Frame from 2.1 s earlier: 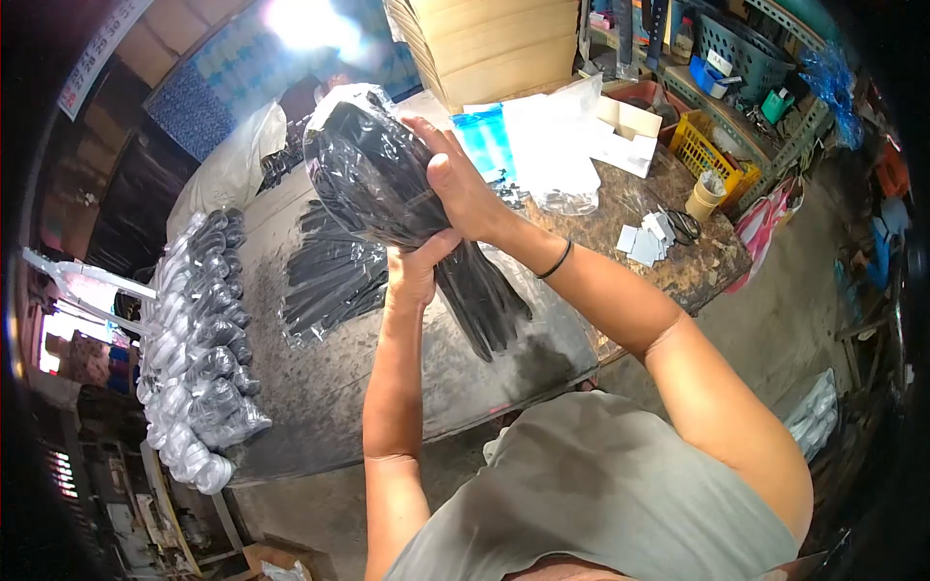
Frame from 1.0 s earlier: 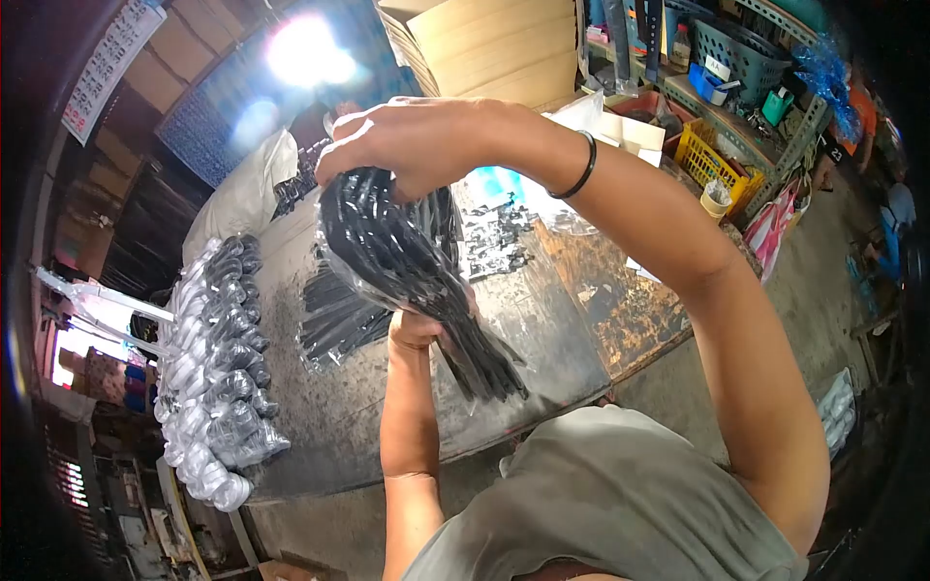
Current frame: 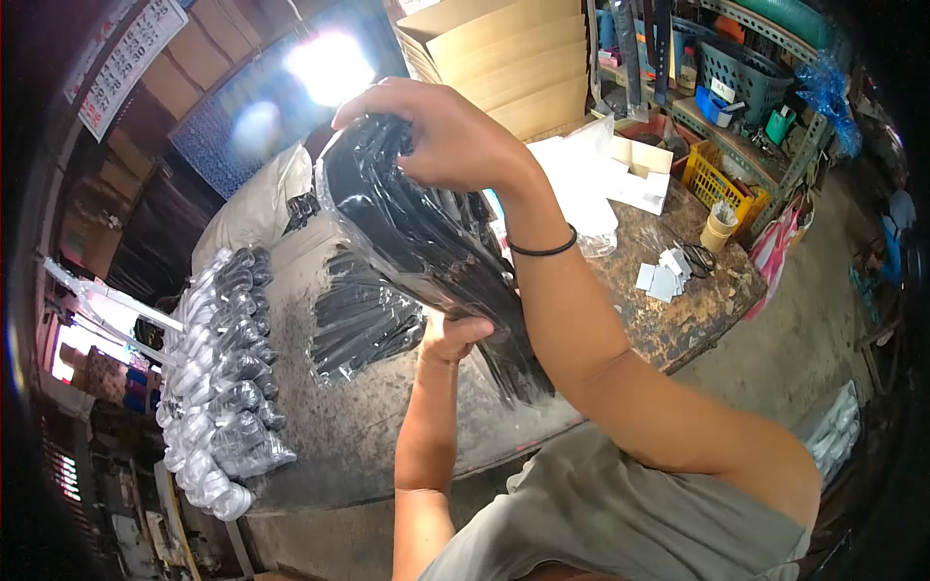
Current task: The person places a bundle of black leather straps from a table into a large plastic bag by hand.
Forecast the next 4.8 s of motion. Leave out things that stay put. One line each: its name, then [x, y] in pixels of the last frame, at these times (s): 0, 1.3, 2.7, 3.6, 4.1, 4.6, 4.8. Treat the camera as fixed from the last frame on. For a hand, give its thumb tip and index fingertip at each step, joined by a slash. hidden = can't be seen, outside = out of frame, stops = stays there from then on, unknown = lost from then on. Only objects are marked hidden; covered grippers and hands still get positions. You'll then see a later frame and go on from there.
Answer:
bundle of black straps in clear sleeves: [429, 250] [446, 263] [454, 212] [406, 299] [464, 284] [446, 283] [430, 278]
left hand: [488, 331]/[489, 266] [494, 301]/[482, 267] [499, 232]/[474, 204] [497, 335]/[475, 290] [509, 318]/[495, 287] [524, 320]/[506, 288] [514, 307]/[492, 277]
right hand: [404, 151]/[343, 126] [481, 240]/[476, 188] [522, 309]/[526, 253] [578, 243]/[538, 247] [524, 321]/[520, 249] [501, 304]/[501, 255] [490, 291]/[480, 246]

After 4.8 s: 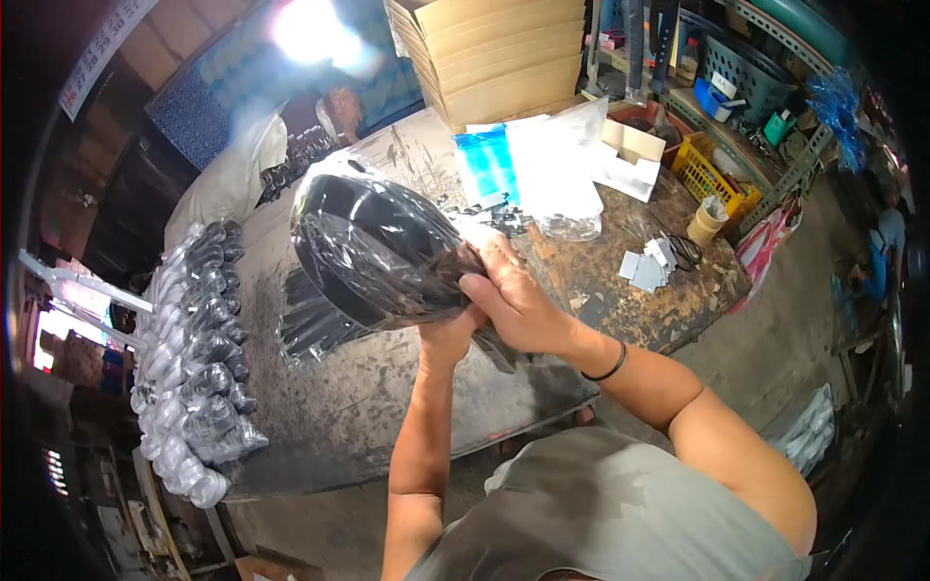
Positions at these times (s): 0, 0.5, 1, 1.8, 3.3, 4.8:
bundle of black straps in clear sleeves: [404, 264] [398, 240] [379, 220] [450, 289] [468, 314] [377, 357]
left hand: [495, 298]/[472, 264] [486, 272]/[458, 227] [468, 236]/[439, 211] [502, 376]/[498, 329] [440, 337]/[465, 303] [347, 379]/[393, 332]
right hand: [470, 282]/[461, 230] [474, 257]/[465, 194] [579, 283]/[534, 279] [602, 254]/[532, 248] [502, 320]/[486, 291] [395, 323]/[397, 316]

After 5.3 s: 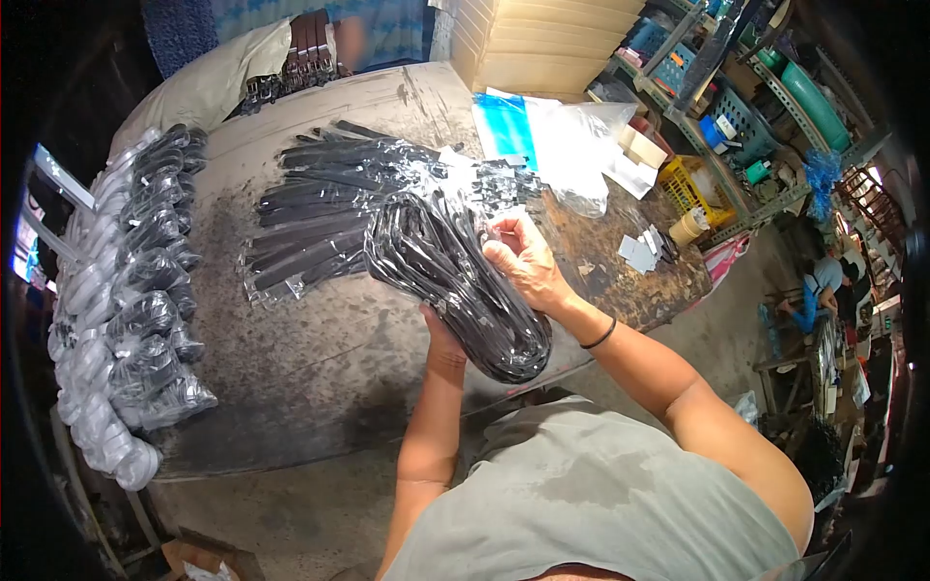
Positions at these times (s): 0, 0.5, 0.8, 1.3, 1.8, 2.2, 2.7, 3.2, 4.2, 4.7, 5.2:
bundle of black straps in clear sleeves: [458, 285] [455, 277] [478, 258] [575, 298] [638, 265] [657, 256] [678, 247] [679, 266] [713, 268] [721, 277] [730, 274]
left hand: [415, 306]/[458, 257] [429, 303]/[462, 267] [489, 273]/[484, 258] [595, 299]/[559, 282] [656, 262]/[620, 244] [666, 262]/[632, 238] [700, 258]/[648, 226] [595, 213]/[588, 198] [575, 212]/[572, 194] [573, 179]/[566, 180] [594, 176]/[580, 155]
right hand: [485, 246]/[487, 232] [493, 241]/[473, 240] [507, 294]/[507, 211] [594, 316]/[563, 280] [647, 281]/[621, 258] [667, 275]/[643, 260] [688, 265]/[660, 255] [689, 283]/[668, 273] [726, 285]/[700, 266] [735, 294]/[708, 272] [741, 292]/[716, 274]

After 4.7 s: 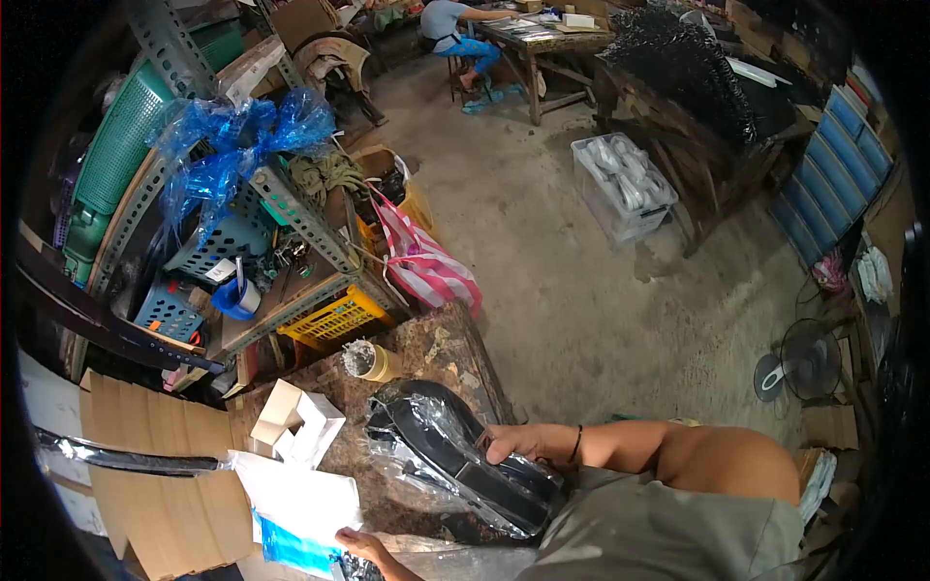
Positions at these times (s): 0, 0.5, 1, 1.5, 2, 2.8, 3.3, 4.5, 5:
bundle of black straps in clear sleeves: [462, 459] [460, 472] [464, 479] [464, 477] [462, 478] [457, 478] [455, 480] stops
large clear plastic bag: [308, 501] [329, 528] [366, 523] [384, 525] [388, 527] stops
left hand: [343, 531]/[344, 530] [348, 567]/[328, 572] [441, 554]/[420, 561] [454, 549]/[442, 558] [455, 551]/[446, 560] [458, 551]/[448, 560] [460, 552]/[449, 562] [467, 550]/[455, 560] [469, 550]/[455, 560]
right hand: [494, 460]/[452, 459] [495, 472]/[459, 479] [495, 478]/[456, 483] [493, 475]/[453, 478] [490, 475]/[450, 477] [486, 477]/[446, 478] [483, 480]/[441, 480] stops

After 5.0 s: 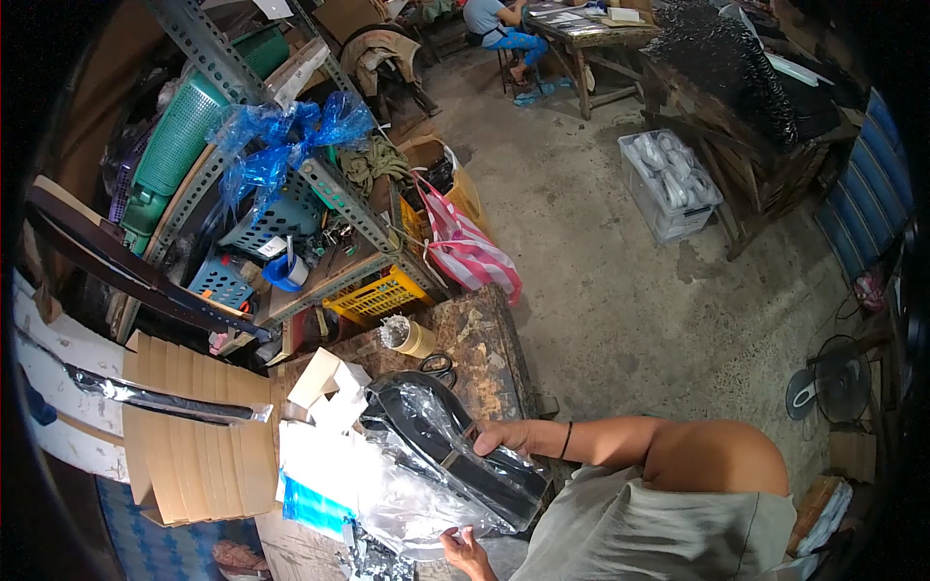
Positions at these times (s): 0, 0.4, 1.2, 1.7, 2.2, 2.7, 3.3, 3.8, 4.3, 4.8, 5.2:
bundle of black straps in clear sleeves: [455, 450] [455, 450] [484, 441] [539, 475] [535, 488] [515, 514] [504, 517] [485, 496] [477, 481] [473, 485] [453, 504]
large clear plastic bag: [400, 498] [401, 499] [415, 510] [398, 536] [414, 520] [414, 494] [410, 485] [439, 470] [444, 463] [452, 479] [447, 504]
left hand: [470, 523]/[456, 532] [469, 524]/[456, 533] [505, 533]/[465, 532] [349, 545]/[335, 547] [385, 533]/[374, 534] [371, 477]/[365, 483] [408, 494]/[401, 488] [438, 539]/[430, 535] [456, 548]/[457, 545] [495, 569]/[479, 568] [507, 573]/[494, 569]
right hand: [479, 451]/[445, 448] [479, 451]/[448, 450] [522, 452]/[493, 454] [571, 479]/[520, 484] [562, 503]/[527, 499] [545, 528]/[502, 514] [523, 519]/[490, 507] [525, 499]/[503, 492] [499, 478]/[483, 469] [490, 468]/[475, 465] [480, 502]/[467, 493]

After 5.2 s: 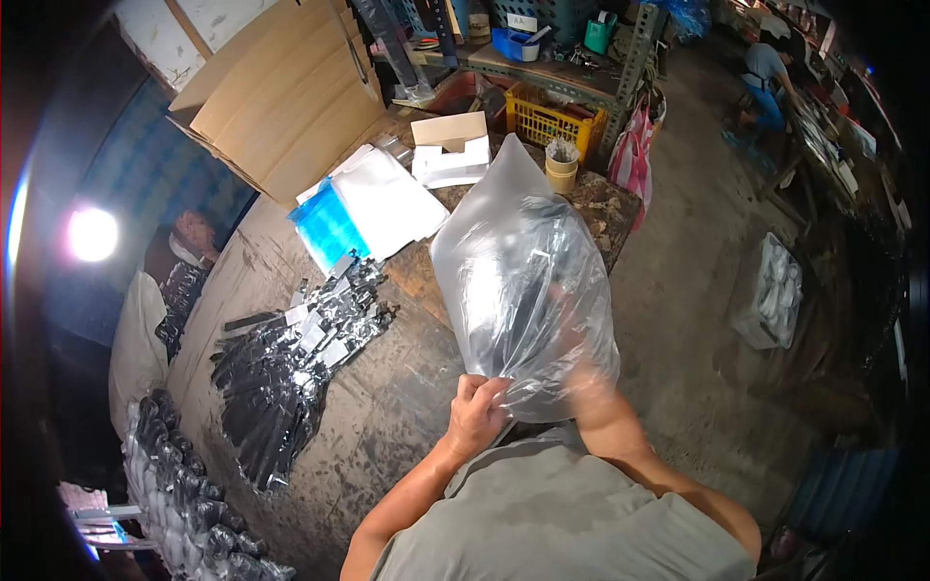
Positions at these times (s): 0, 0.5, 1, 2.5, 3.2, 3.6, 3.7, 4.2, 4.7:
bundle of black straps in clear sleeves: [530, 288] [535, 283] [533, 278] [504, 314] [493, 316] [503, 307] [514, 308] stops
large clear plastic bag: [526, 283] [523, 292] [529, 300] [531, 337] [525, 336] [537, 329] [549, 330] [554, 331] [538, 331]
left hand: [494, 399]/[503, 379] [549, 424]/[557, 398] [500, 373]/[506, 385] [532, 427]/[530, 423] [542, 424]/[537, 420] [547, 422]/[544, 417] [550, 421]/[548, 416] [554, 422]/[548, 422] [522, 400]/[521, 399]
right hand: [560, 303]/[549, 290] [570, 380]/[567, 359] [578, 413]/[578, 389] [493, 331]/[508, 321] [473, 363]/[484, 355] [475, 360]/[474, 349] [476, 363]/[472, 349] [465, 357]/[469, 350] [467, 360]/[466, 349]

